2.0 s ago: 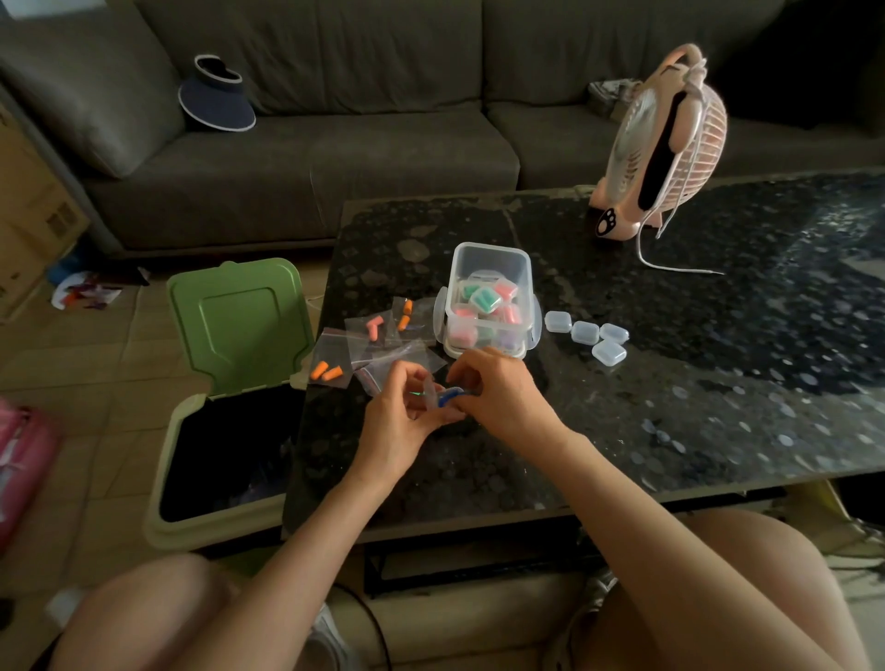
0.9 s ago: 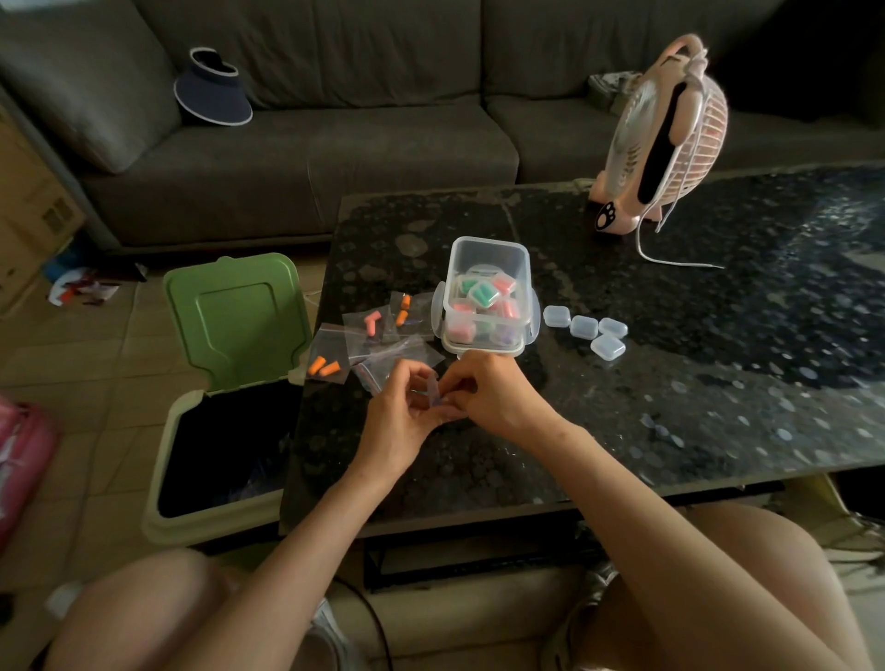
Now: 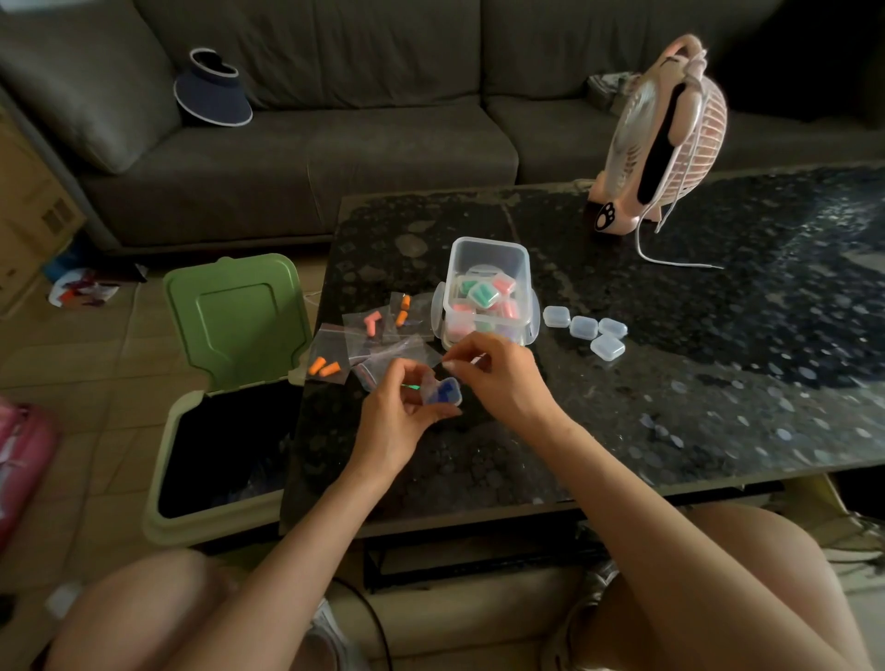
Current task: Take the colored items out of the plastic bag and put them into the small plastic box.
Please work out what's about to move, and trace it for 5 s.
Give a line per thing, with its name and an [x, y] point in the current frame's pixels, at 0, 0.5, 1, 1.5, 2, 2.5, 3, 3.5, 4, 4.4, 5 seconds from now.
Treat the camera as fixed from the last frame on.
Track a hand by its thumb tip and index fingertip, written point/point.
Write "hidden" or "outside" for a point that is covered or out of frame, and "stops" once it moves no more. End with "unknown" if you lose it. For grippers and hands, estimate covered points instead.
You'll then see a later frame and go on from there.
small clear plastic box: [442, 392] [440, 383] [438, 378] [432, 382] [437, 384] [439, 379] [450, 379] [499, 306] [502, 320] [505, 332] [505, 332]
pair of blue earplugs: [447, 393] [440, 387] [438, 380] [438, 386] [443, 384] [439, 380] [450, 383] [496, 306] [502, 321] [506, 333] [506, 333]
clear zip bag: [382, 364] [382, 364] [382, 364] [382, 364] [382, 364] [382, 364] [386, 360] [390, 357] [343, 316] [219, 405] hidden
clear zip bag: hidden hidden hidden hidden hidden hidden [405, 369] [405, 369] [405, 369] [391, 374] [392, 387]
pair of green earplugs: [412, 387] [412, 387] [412, 387] [412, 387] [412, 387] [412, 387] [412, 387] [412, 387] [412, 387] [391, 391] [387, 406]
left hand: [455, 405]/[432, 376] [455, 392]/[433, 362] [452, 394]/[437, 363] [454, 396]/[423, 365] [454, 400]/[429, 369] [458, 396]/[442, 362] [440, 377]/[412, 352] [392, 393]/[380, 385] [308, 342]/[304, 345] [196, 410]/[192, 420] [358, 391]/[353, 399]
right hand: [448, 360]/[446, 357] [440, 376]/[444, 363] [439, 358]/[437, 366] [438, 378]/[444, 372] [455, 383]/[452, 376] [455, 389]/[455, 381] [450, 372]/[461, 353] [503, 303]/[505, 305] [446, 359]/[440, 355] [416, 395]/[408, 385] [431, 397]/[416, 387]

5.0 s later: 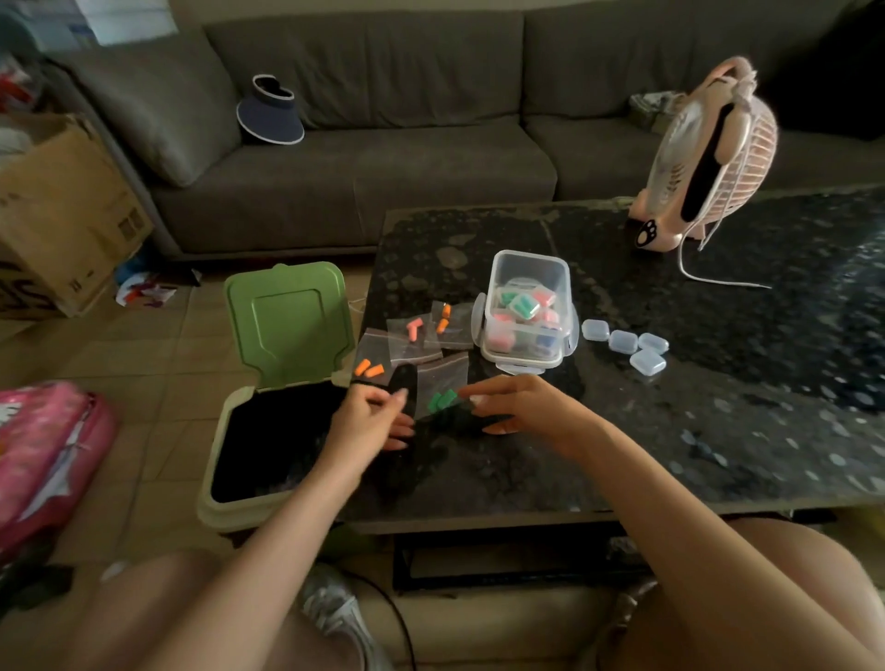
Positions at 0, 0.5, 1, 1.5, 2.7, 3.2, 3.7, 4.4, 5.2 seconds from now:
clear zip bag: [442, 386] [495, 385] [508, 409] [486, 415] [494, 453] [499, 442] [491, 412] [487, 403] [471, 354]
pair of green earplugs: [442, 400] [485, 411] [502, 437] [479, 435] [487, 477] [506, 468] [510, 412] [479, 429] [479, 435]
left hand: [403, 392]/[398, 399] [490, 370]/[497, 380] [495, 382]/[503, 383] [503, 390]/[480, 399] [513, 411]/[495, 414] [489, 399]/[474, 401] [450, 395]/[455, 411] [456, 405]/[462, 416] [431, 355]/[424, 349]
right hand: [472, 401]/[457, 391] [532, 414]/[508, 422] [524, 388]/[531, 361] [506, 409]/[505, 384] [507, 435]/[507, 426] [515, 415]/[506, 393] [551, 420]/[520, 404] [523, 379]/[526, 383] [594, 349]/[593, 347]

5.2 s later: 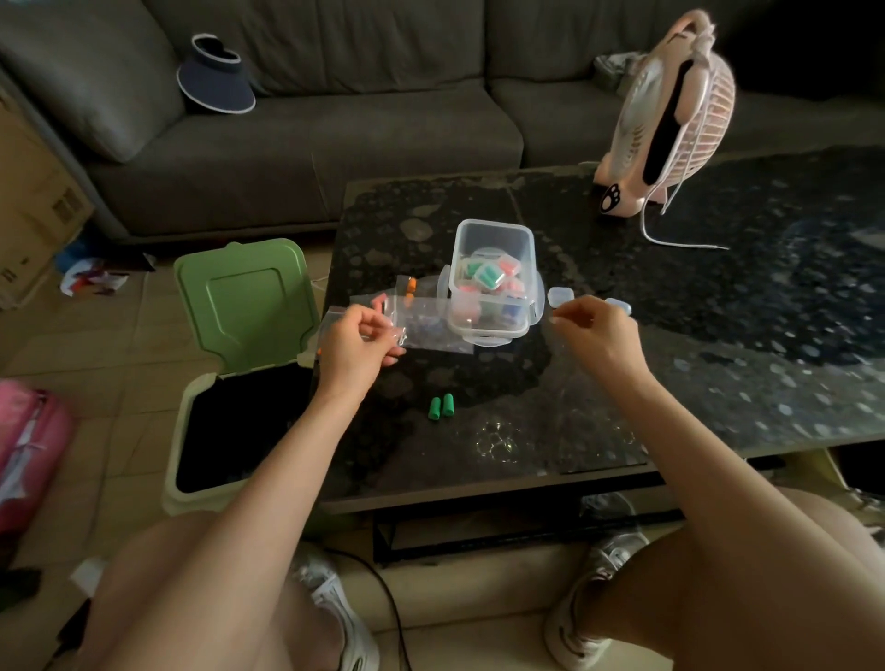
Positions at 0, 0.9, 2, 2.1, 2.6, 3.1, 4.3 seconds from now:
clear zip bag: [433, 327] [424, 352] [399, 348] stops
small clear plastic box: hidden [592, 323] [493, 381] [479, 380] [471, 373] [459, 375] [405, 379]
left hand: [394, 330]/[386, 324] [424, 359]/[418, 354] [465, 389]/[459, 358] [477, 392]/[464, 350] [485, 396]/[467, 352] [479, 397]/[457, 362] [414, 353]/[405, 365]
right hand: [558, 316]/[557, 314] [567, 353]/[562, 323] [487, 392]/[494, 357] [474, 395]/[482, 353] [469, 383]/[477, 348] [466, 363]/[467, 349] [412, 404]/[417, 353]

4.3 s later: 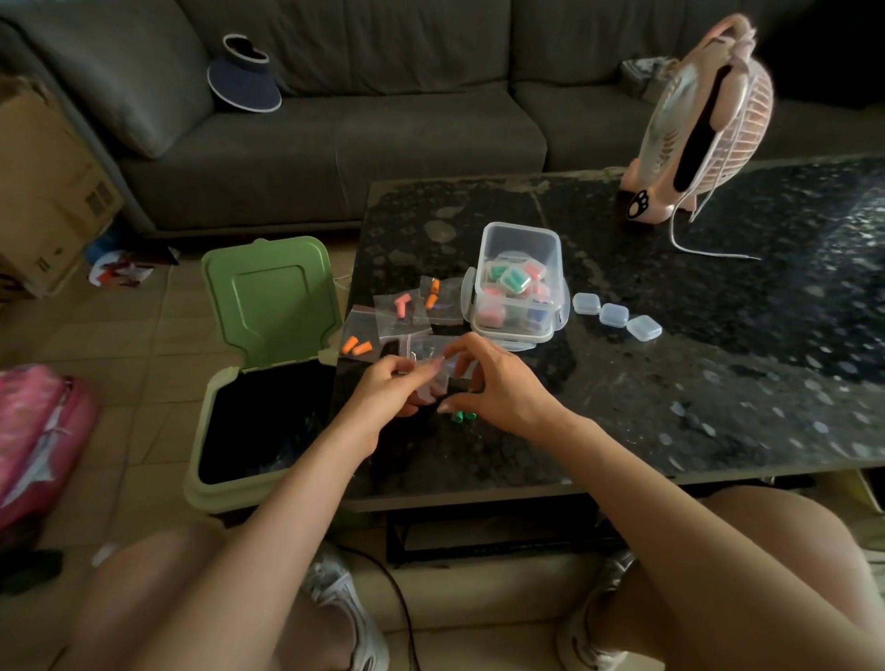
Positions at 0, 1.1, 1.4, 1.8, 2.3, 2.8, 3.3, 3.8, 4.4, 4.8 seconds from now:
clear zip bag: [431, 347] [431, 347] [431, 347] [431, 347] [431, 347] [431, 347] [431, 347] [431, 347] [462, 314] [420, 291]
pair of green earplugs: [463, 415] [464, 405] [467, 407] [470, 403] [454, 383] [453, 377] [460, 370] [487, 367] [523, 232] [537, 259]
small clear plastic box: [431, 380] [423, 377] [428, 383] [425, 385] [444, 380] [447, 375] [460, 368] [489, 365] [524, 229] [537, 259]
left hand: [440, 355]/[429, 366] [443, 393]/[416, 358] [447, 398]/[420, 364] [442, 402]/[417, 365] [463, 405]/[438, 363] [466, 398]/[442, 360] [468, 393]/[455, 337] [434, 376]/[432, 342] [446, 351]/[444, 354] [412, 344]/[412, 340]
right hand: [437, 405]/[443, 355] [442, 421]/[460, 391] [467, 416]/[456, 394] [467, 411]/[454, 395] [454, 395]/[452, 368] [452, 384]/[454, 358] [457, 365]/[465, 352] [483, 365]/[489, 354] [530, 226]/[532, 226] [492, 326]/[486, 321]

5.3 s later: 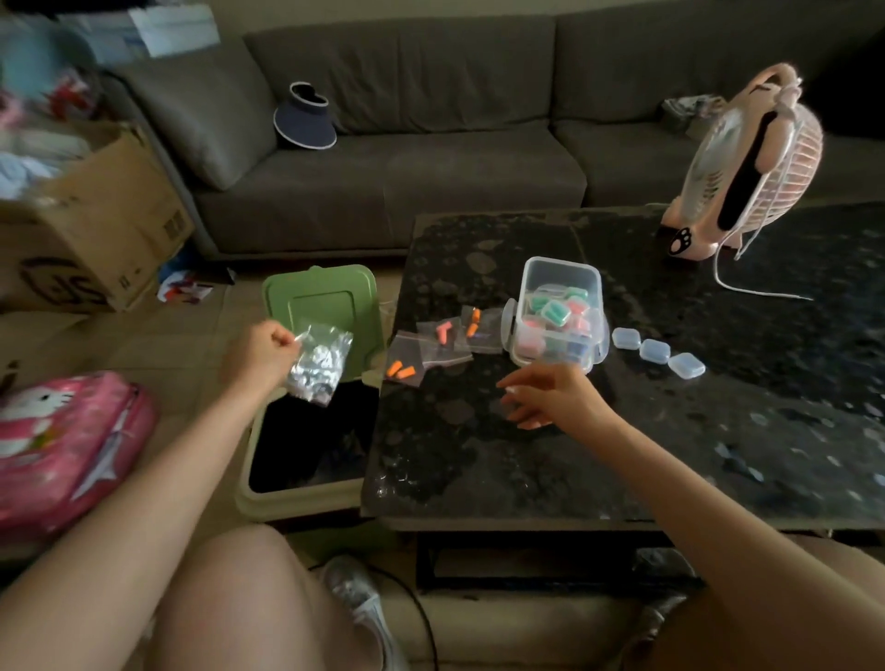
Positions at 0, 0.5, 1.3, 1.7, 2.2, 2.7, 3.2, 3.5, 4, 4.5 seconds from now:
clear zip bag: [407, 360] [407, 360] [482, 384] [513, 433] [498, 422] [490, 432] [493, 435] [496, 432] [516, 425] [495, 405]
orange earplug: [394, 368] [394, 368] [462, 396] [505, 450] [492, 442] [485, 448] [489, 451] [490, 446] [528, 451] [485, 420]
orange earplug: [407, 372] [407, 372] [476, 412] [520, 456] [508, 446] [500, 448] [503, 451] [504, 449] [543, 447] [524, 393]
left hand: [297, 346]/[295, 346] [335, 389]/[329, 394] [458, 386]/[445, 392] [503, 399]/[500, 382] [494, 397]/[488, 385] [507, 403]/[481, 389] [501, 410]/[499, 400] [502, 413]/[493, 409] [488, 397]/[477, 399] [461, 403]/[465, 414]
right hand: [512, 390]/[502, 389] [491, 392]/[482, 390] [504, 367]/[498, 371] [505, 420]/[512, 410] [502, 411]/[508, 385] [502, 416]/[509, 396] [507, 424]/[500, 405] [510, 417]/[501, 397] [512, 409]/[517, 390] [532, 400]/[524, 385]

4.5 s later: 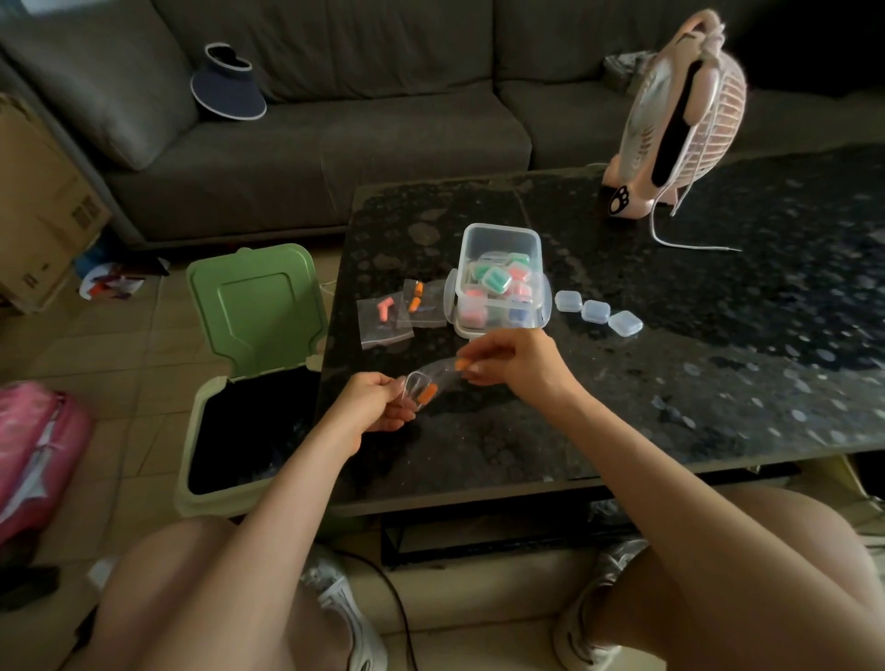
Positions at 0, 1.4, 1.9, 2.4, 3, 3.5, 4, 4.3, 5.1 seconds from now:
clear zip bag: [434, 379] [368, 348] [392, 362] [353, 369] stops
orange earplug: [462, 364] [471, 407] stops
small clear plastic box: [625, 324] [625, 324] [625, 324] [616, 320] [496, 356] [433, 375] [431, 379] [435, 372] [438, 370]
left hand: [403, 380]/[409, 391] [336, 364]/[333, 365] [393, 360]/[373, 363] [476, 357]/[469, 355] [491, 387]/[475, 354] [450, 388]/[434, 359] [454, 389]/[435, 366] [457, 384]/[438, 360] [456, 390]/[441, 351]
right hand: [470, 370]/[462, 356] [453, 374]/[454, 363] [484, 359]/[481, 354] [597, 338]/[614, 309] [488, 366]/[486, 328] [431, 371]/[431, 354] [431, 388]/[428, 360] [436, 366]/[432, 354] [432, 364]/[440, 350]

